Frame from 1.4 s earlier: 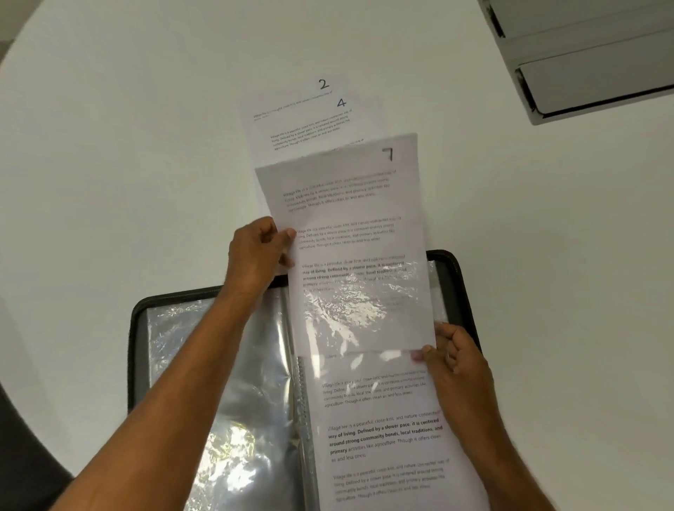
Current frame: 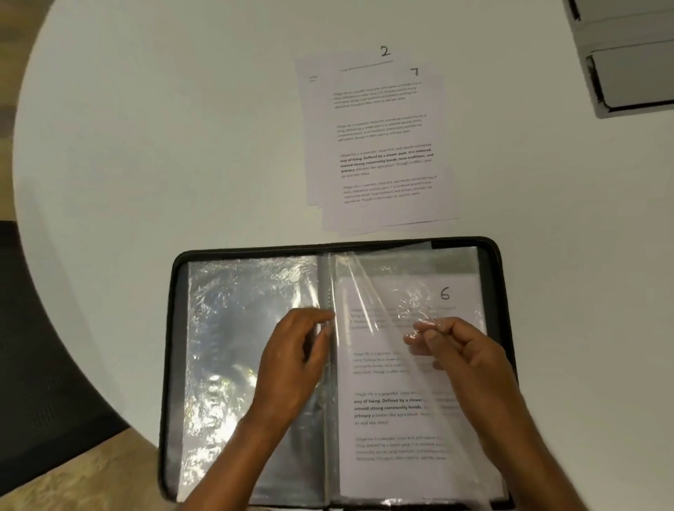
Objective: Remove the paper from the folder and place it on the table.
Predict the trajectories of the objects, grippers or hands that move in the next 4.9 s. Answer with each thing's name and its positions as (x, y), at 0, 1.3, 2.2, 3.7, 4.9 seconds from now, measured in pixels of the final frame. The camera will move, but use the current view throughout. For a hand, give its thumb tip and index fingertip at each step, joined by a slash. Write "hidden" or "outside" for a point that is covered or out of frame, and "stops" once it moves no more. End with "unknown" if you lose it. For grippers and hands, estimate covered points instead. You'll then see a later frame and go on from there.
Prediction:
printed sheet numbered 6: (409, 385) (409, 385) (409, 385) (409, 275) (392, 157)
clear plastic sleeve: (405, 374) (270, 375) (257, 378) stops
clear plastic sleeve: (448, 290) (448, 290) (407, 374) (409, 360) (411, 368)
left hand: (327, 329)/(335, 316) (242, 311)/(186, 278) (363, 270)/(377, 270) (378, 180)/(374, 182) (332, 138)/(333, 147)
right hand: (427, 335)/(415, 332) (374, 308)/(386, 275) (452, 303)/(471, 264) (467, 324)/(475, 296) (461, 324)/(476, 298)

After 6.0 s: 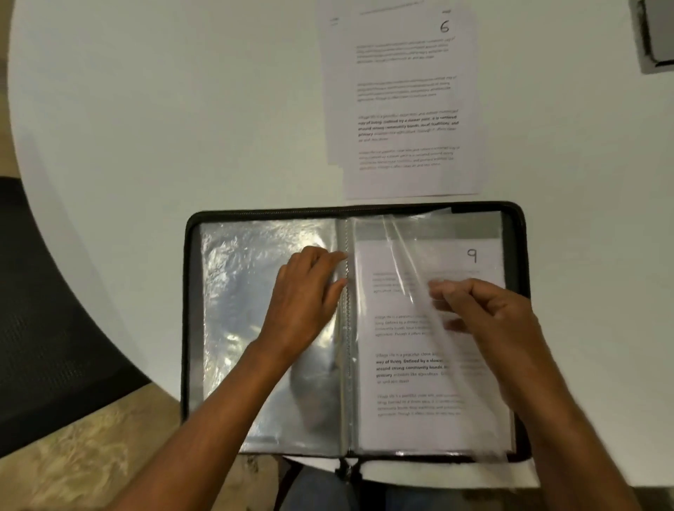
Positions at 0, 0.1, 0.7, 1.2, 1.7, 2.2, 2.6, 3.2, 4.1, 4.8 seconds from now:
printed sheet numbered 9: (432, 346) (432, 346) (432, 346) (432, 346) (432, 346) (432, 346) (432, 346) (432, 346) (440, 270) (424, 233)
clear plastic sleeve: (427, 337) (423, 339) (301, 339) (277, 340) (268, 335) stops
clear plastic sleeve: (474, 258) (474, 258) (474, 258) (474, 258) (474, 258) (474, 258) (441, 336) (439, 336) (441, 327) (431, 331)
left hand: (345, 280)/(342, 256) (339, 282)/(337, 264) (216, 255)/(257, 266) (237, 272)/(235, 273) (297, 289)/(263, 247) (399, 237)/(404, 215) (390, 229)/(410, 235) (412, 226)/(423, 226) (412, 168)/(416, 169) (361, 181)/(347, 168)
right hand: (443, 289)/(433, 288) (420, 290)/(404, 293) (280, 281)/(266, 274) (338, 300)/(333, 268) (460, 268)/(493, 234) (469, 270)/(468, 248) (497, 275)/(522, 236) (505, 281)/(505, 256) (499, 292)/(504, 266) (495, 290)/(498, 272)

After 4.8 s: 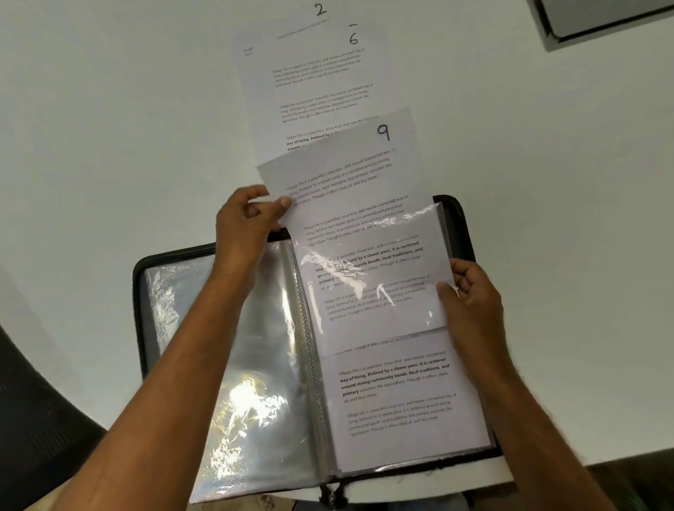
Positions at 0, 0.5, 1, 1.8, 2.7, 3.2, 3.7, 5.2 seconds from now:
printed sheet numbered 9: (361, 240) (358, 207) (330, 101) (324, 107) stops
clear plastic sleeve: (384, 337) (384, 338) (384, 337) (392, 340) (263, 372) (243, 373) stops
left hand: (288, 200)/(275, 190) (279, 183)/(287, 186) (263, 108)/(266, 101) (308, 277)/(306, 254) (174, 303)/(215, 297) (171, 309)/(179, 302) (226, 322)/(165, 288) (338, 242)/(355, 239)
right hand: (443, 284)/(443, 265) (441, 283)/(442, 261) (435, 284)/(437, 261) (428, 294)/(419, 290) (223, 334)/(208, 325) (228, 371)/(215, 341) (383, 286)/(398, 249) (436, 278)/(433, 250)

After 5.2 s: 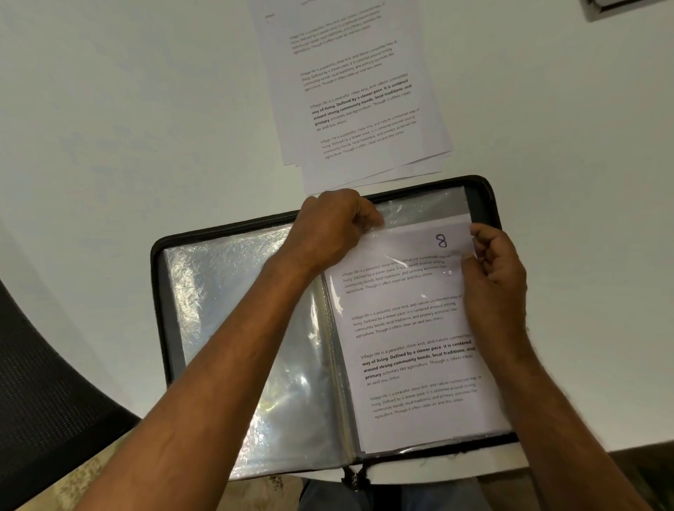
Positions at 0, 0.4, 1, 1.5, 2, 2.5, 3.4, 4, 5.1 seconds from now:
printed sheet numbered 8: (415, 333) (414, 336) (403, 241) (391, 195) (391, 203) (363, 89) (354, 93) stops
clear plastic sleeve: (413, 321) (414, 329) (411, 314) (409, 319) (407, 319) (412, 323) (414, 321) (291, 351) (260, 343)
left hand: (364, 223)/(381, 221) (393, 236)/(397, 232) (369, 143)/(370, 147) (336, 105)/(319, 94) (320, 200)/(327, 202) (292, 103)/(302, 105) (313, 216)/(313, 197) (223, 267)/(258, 269) (198, 290)/(209, 293)
right hand: (468, 261)/(466, 231) (468, 262)/(466, 233) (467, 282)/(475, 248) (467, 278)/(474, 251) (465, 278)/(472, 250) (463, 281)/(470, 249) (453, 264)/(446, 263) (283, 288)/(270, 296) (418, 256)/(452, 212)

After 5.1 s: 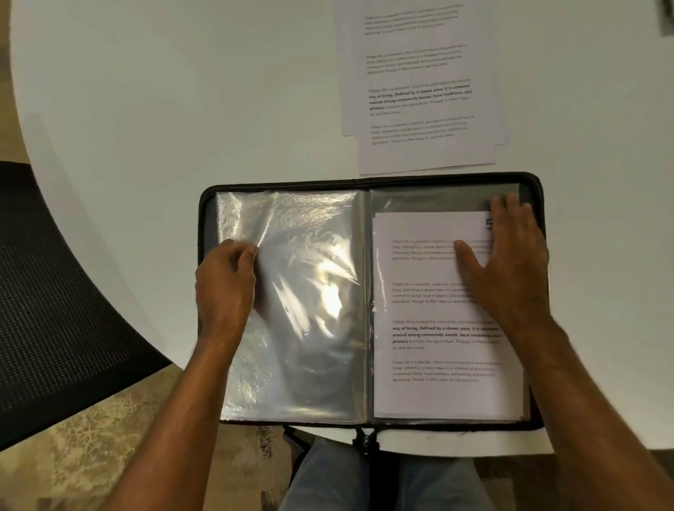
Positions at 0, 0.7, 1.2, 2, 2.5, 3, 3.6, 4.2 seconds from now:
printed sheet numbered 5: (447, 314) (447, 314) (447, 314) (448, 255) (453, 204) (441, 215) (435, 125) (424, 77)
clear plastic sleeve: (295, 306) (279, 308) stops
left hand: (247, 245)/(257, 248) (420, 205)/(422, 177) (418, 200)/(437, 202) (441, 156)/(437, 154) (442, 102)/(435, 102) (383, 182)/(387, 180) (359, 85)/(363, 96) (363, 58)/(359, 39)
right hand: (463, 242)/(501, 204) (491, 237)/(495, 212) (531, 252)/(537, 213) (524, 250)/(534, 220) (508, 259)/(519, 236) (510, 264)/(519, 240) (509, 260)/(521, 234) (505, 259)/(517, 233)

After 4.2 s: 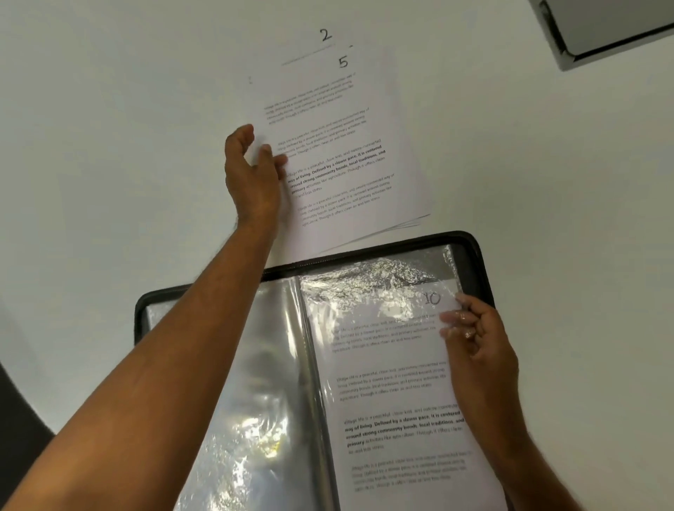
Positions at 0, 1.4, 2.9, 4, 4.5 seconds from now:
printed sheet numbered 10: (404, 398) (404, 398) (404, 398) (404, 398) (399, 383)
clear plastic sleeve: (398, 379) (278, 402) (243, 409) stops
left hand: (265, 152)/(258, 135) (168, 353)/(211, 350) (344, 314)/(326, 272) (372, 280)/(377, 275) (385, 278)/(383, 279)
right hand: (450, 331)/(457, 299) (233, 367)/(214, 363) (440, 319)/(437, 292) (468, 313)/(470, 284) (468, 314)/(472, 284)

